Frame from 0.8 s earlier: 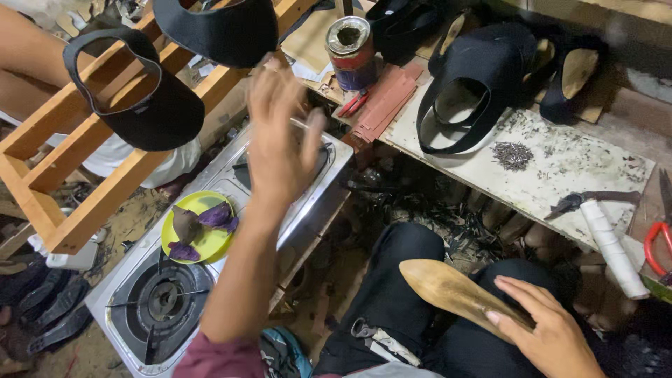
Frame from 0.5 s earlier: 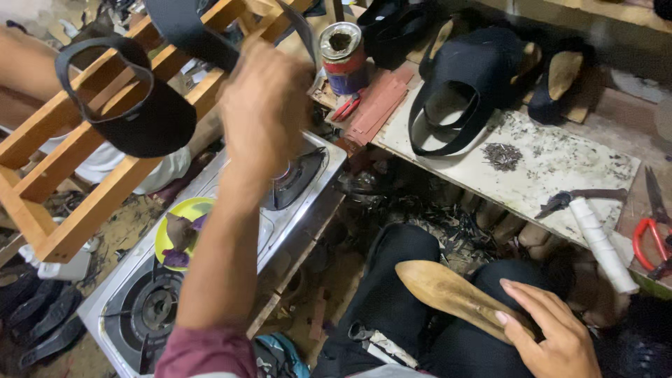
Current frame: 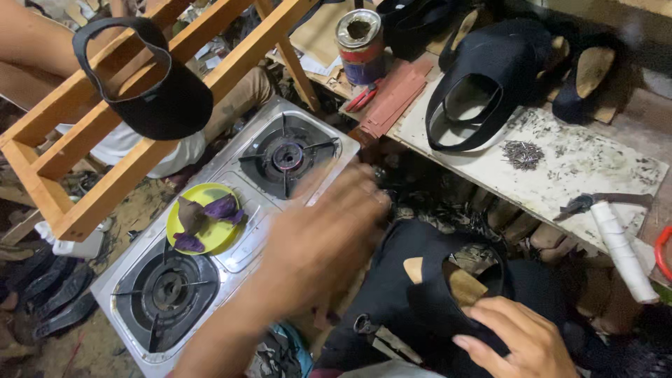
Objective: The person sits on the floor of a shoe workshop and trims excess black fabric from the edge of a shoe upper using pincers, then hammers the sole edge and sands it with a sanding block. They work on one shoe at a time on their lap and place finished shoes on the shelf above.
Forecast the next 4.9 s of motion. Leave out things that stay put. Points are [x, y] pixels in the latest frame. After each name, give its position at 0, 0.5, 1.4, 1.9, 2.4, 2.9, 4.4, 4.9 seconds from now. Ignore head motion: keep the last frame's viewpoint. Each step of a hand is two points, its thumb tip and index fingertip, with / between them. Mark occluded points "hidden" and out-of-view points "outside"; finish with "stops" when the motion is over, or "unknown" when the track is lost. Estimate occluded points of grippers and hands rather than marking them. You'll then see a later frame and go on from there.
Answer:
wooden shoe last: [465, 288] [463, 292] [459, 302] [464, 301] [473, 326] [470, 332] [454, 341] [450, 358]
black fabric shoe upper: [443, 278] [445, 293] [434, 285] [459, 314] [444, 320] [445, 313] [442, 317] [443, 326]
black fabric shoe upper: [158, 94] [201, 45] [205, 97] stops
left hand: [353, 240]/[369, 206] [201, 51]/[187, 28] [395, 249]/[404, 245] [403, 253]/[413, 261] [391, 286]/[390, 292] [387, 282]/[384, 283] [363, 286]/[359, 288] [362, 300]/[360, 302]
right hand: [461, 341]/[473, 313] [477, 352]/[482, 333] outside/[526, 370] [549, 367]/[559, 351] outside outside/[534, 358] outside/[540, 366] outside

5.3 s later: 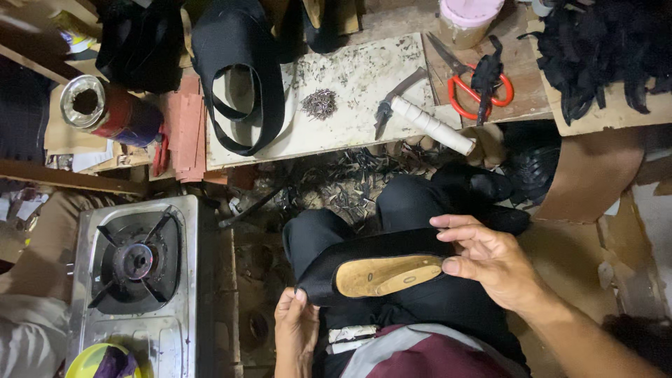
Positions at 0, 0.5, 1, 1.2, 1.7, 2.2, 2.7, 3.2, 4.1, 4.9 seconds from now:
wooden shoe last: [384, 275] [384, 264] [399, 231] [399, 222] [370, 280] [259, 273] [279, 255] [365, 275] [370, 284] [389, 311]
black fabric shoe upper: [357, 262] [359, 260] [364, 254] [362, 254] [363, 269] [261, 280] [280, 260] [374, 269] [374, 279] [382, 293]
pincers with white-wrapped handles: [351, 338] [351, 338] [351, 338] [351, 338] [351, 338] [351, 338] [347, 312] [440, 289] [399, 299] [417, 293]
left hand: [299, 291]/[302, 295] [299, 285]/[300, 287] [325, 272]/[322, 282] [335, 276]/[339, 279] [353, 262]/[346, 227] [210, 262]/[210, 248] [227, 234]/[232, 226] [342, 238]/[343, 227] [361, 254]/[365, 241] [380, 279]/[389, 249]
right hand: [450, 266]/[441, 239] [450, 263]/[435, 237] [388, 295]/[384, 274] [368, 279]/[362, 259] [374, 262]/[367, 234] [346, 288]/[349, 276] [365, 320]/[339, 292] [442, 304]/[435, 289] [420, 307]/[383, 257] [428, 295]/[418, 299]

